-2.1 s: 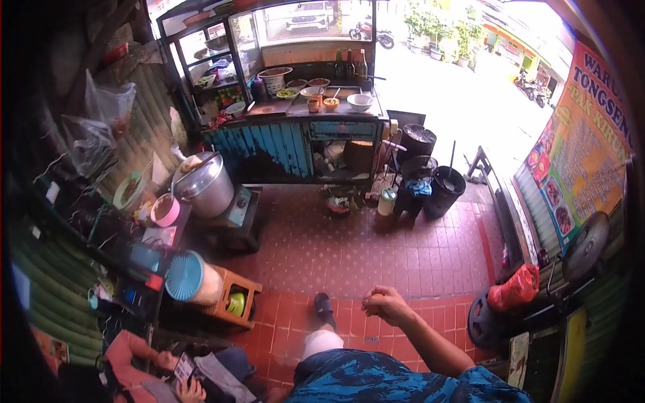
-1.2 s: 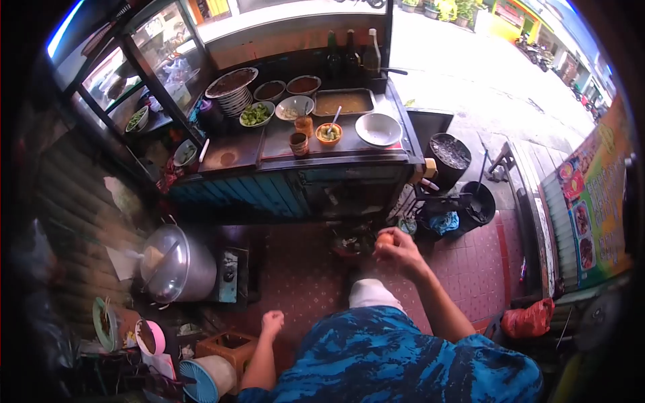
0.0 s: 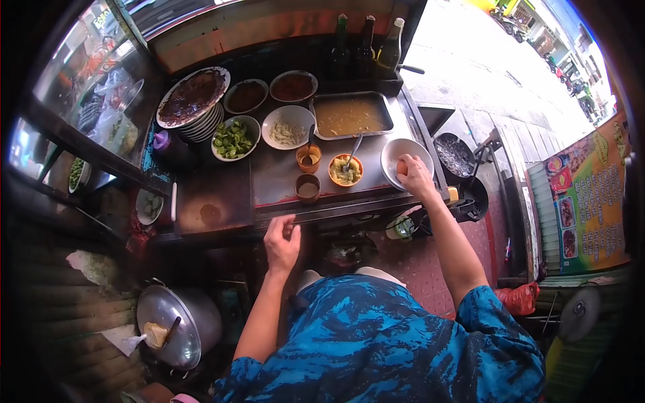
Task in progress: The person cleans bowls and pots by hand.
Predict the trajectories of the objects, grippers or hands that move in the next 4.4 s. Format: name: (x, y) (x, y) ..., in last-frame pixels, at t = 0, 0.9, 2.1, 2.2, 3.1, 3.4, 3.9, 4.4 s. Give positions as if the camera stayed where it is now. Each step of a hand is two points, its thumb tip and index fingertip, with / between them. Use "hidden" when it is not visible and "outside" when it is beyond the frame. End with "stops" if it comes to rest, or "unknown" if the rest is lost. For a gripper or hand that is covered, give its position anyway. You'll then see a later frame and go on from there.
small brown cup: (307, 187) (265, 177) (264, 175) (264, 175) (264, 175) (264, 175) hidden hidden
small orange bowl with spoon: (346, 170) (345, 171) (289, 186) stops
left hand: (298, 228)/(293, 218) (281, 182)/(253, 167) (238, 242)/(232, 236) (239, 239)/(235, 238) (348, 293)/(342, 287) (364, 328)/(357, 326) (370, 356)/(358, 355) (375, 366)/(364, 363)
right hand: (400, 174)/(402, 159) (345, 188)/(365, 157) (341, 212)/(354, 190) (360, 227)/(367, 220) (417, 287)/(417, 287) (437, 284)/(436, 284) (386, 281)/(385, 279) (345, 259)/(342, 258)

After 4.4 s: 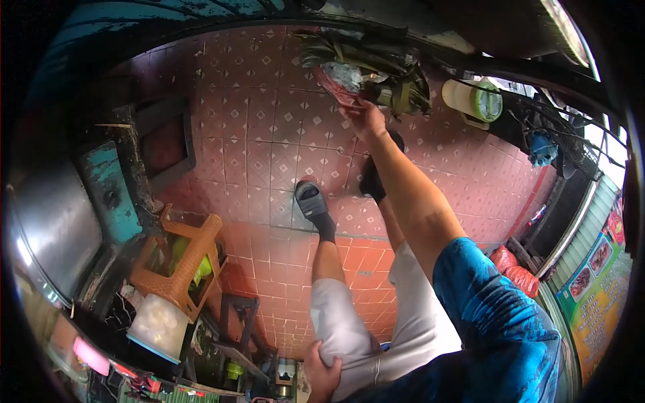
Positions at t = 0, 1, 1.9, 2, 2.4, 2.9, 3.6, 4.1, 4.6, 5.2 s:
black trash bin with red liner, leaves and plastic waste: (365, 79) (427, 163) (472, 219) (468, 214) (469, 216) (514, 263) (570, 297) (600, 262) (626, 191) hidden
small clear plastic scrap: hidden hidden (369, 85) (369, 85) (399, 111) (530, 318) (565, 324) (601, 286) hidden hidden
left hand: (338, 357)/(321, 343) (324, 360)/(309, 345) (370, 144)/(367, 129) (373, 124)/(370, 107) (401, 120)/(404, 105) (522, 319)/(528, 315) (552, 328)/(560, 325) (595, 288)/(598, 286) (623, 227)/(624, 220) unknown
right hand: (358, 100)/(354, 96) (418, 212)/(417, 204) (451, 256)/(454, 247) (451, 250)/(453, 242) (452, 247)/(452, 239) (476, 289)/(475, 282) (540, 311)/(540, 308) (581, 277)/(581, 275) (615, 212)/(614, 212) unknown

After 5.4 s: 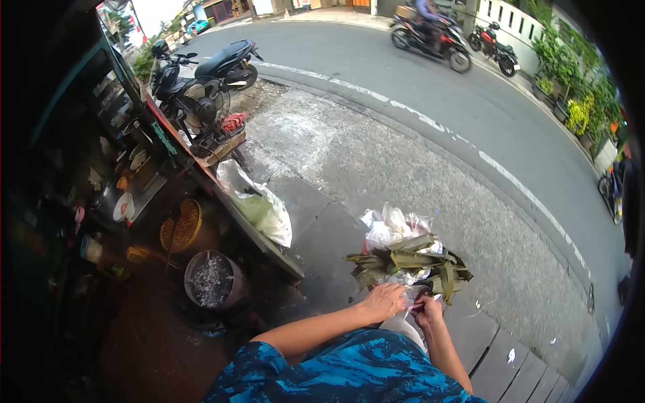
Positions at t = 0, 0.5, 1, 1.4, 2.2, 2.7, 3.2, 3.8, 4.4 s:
black trash bin with red liner, leaves and plastic waste: (406, 257) (368, 149) (334, 96) (305, 71) (254, 65) (220, 78) (193, 90) (171, 120) (174, 140)
small clear plastic scrap: (411, 296) (384, 156) hidden hidden hidden hidden hidden hidden hidden
left hand: (403, 309)/(400, 301) (381, 164)/(380, 166) (346, 94)/(343, 95) (307, 68)/(305, 68) (237, 67)/(236, 67) (209, 81)/(209, 81) (172, 100)/(172, 101) (176, 131)/(177, 130) (182, 146)/(185, 144)
right hand: (418, 300)/(419, 297) (394, 172)/(391, 169) (355, 104)/(354, 104) (322, 72)/(320, 74) (267, 64)/(266, 65) (232, 73)/(232, 74) (204, 84)/(204, 86) (179, 113)/(178, 114) (178, 135)/(179, 137)

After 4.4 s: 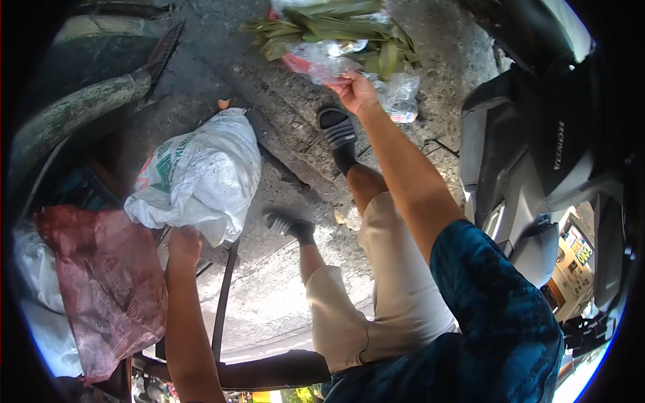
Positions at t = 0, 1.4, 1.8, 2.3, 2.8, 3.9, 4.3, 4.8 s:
black trash bin with red liner, leaves and plastic waste: (328, 35) (328, 24) stops
white woven sack: (200, 176) (185, 200) (183, 199) (185, 198) (187, 198) (214, 219) stops
crumpled clear plastic bag: (400, 98) (383, 142) (166, 225) (198, 221) stops
left hand: (175, 222)/(188, 225) (172, 297)/(180, 300) (167, 298)/(176, 298) (171, 300)/(182, 301) (180, 293)/(183, 294) (199, 315)/(203, 324) (194, 318)/(200, 329) (187, 315)/(170, 300)
right hand: (343, 72)/(336, 68) (414, 173)/(422, 147) (196, 246)/(184, 242) (182, 262)/(190, 244) (193, 232)/(211, 199) (272, 186)/(276, 187) (339, 89)/(336, 86) (348, 71)/(349, 63)

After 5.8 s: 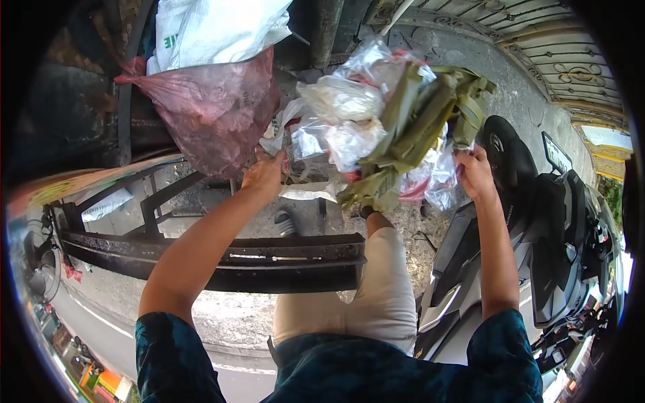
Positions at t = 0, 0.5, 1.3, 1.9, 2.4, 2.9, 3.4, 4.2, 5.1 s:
black trash bin with red liner, leaves and plastic waste: (403, 126) (376, 133) (372, 145) (364, 138) (356, 134) (357, 135) (349, 133) (357, 140) (354, 143)
white woven sack: (297, 161) (292, 158) (303, 168) (301, 161) (300, 148) (298, 155) (307, 170) (307, 171) (302, 167)
left hand: (271, 184)/(277, 156) (277, 181)/(278, 153) (300, 112)/(295, 112) (313, 89)/(310, 90) (301, 164)/(294, 168) (290, 174)/(288, 179) (284, 151)/(272, 159) (284, 149)/(279, 145) (283, 142)/(277, 143)
right hand: (456, 158)/(454, 149) (430, 139)/(426, 136) (407, 145)/(405, 139) (358, 132)/(358, 118) (363, 119)/(358, 100) (360, 123)/(350, 106) (326, 143)/(322, 131) (341, 150)/(328, 136) (336, 163)/(323, 147)

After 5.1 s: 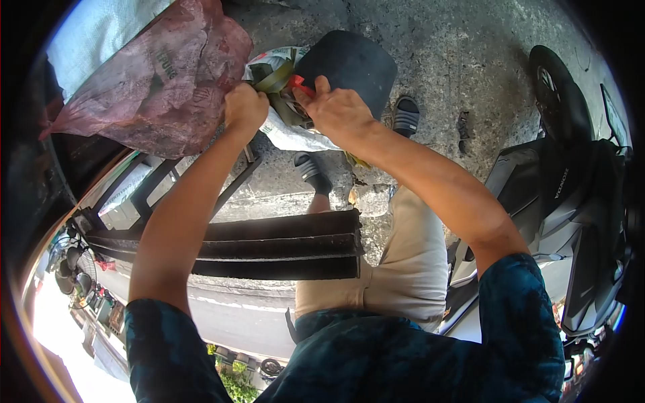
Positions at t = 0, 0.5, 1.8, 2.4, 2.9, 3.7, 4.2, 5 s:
black trash bin with red liner, leaves and plastic waste: (345, 77) (335, 74) (333, 78) (326, 97) (317, 97) (312, 96) (309, 81) (296, 110)
white woven sack: (287, 116) (293, 125) (294, 126) (302, 150) (315, 149) (352, 152) (356, 119) (362, 78)
left hand: (255, 92)/(249, 94) (253, 101)/(253, 95) (269, 76)/(254, 88) (266, 102)/(264, 107) (251, 119)/(256, 110) (244, 100)/(255, 113) (263, 94)/(272, 95) (255, 103)/(265, 101)
right hand: (324, 108)/(304, 88) (283, 95)/(279, 86) (314, 117)/(298, 97) (362, 134)/(351, 143) (371, 141)/(365, 142) (366, 134)/(356, 134) (367, 120)/(361, 121) (377, 110)/(364, 114)

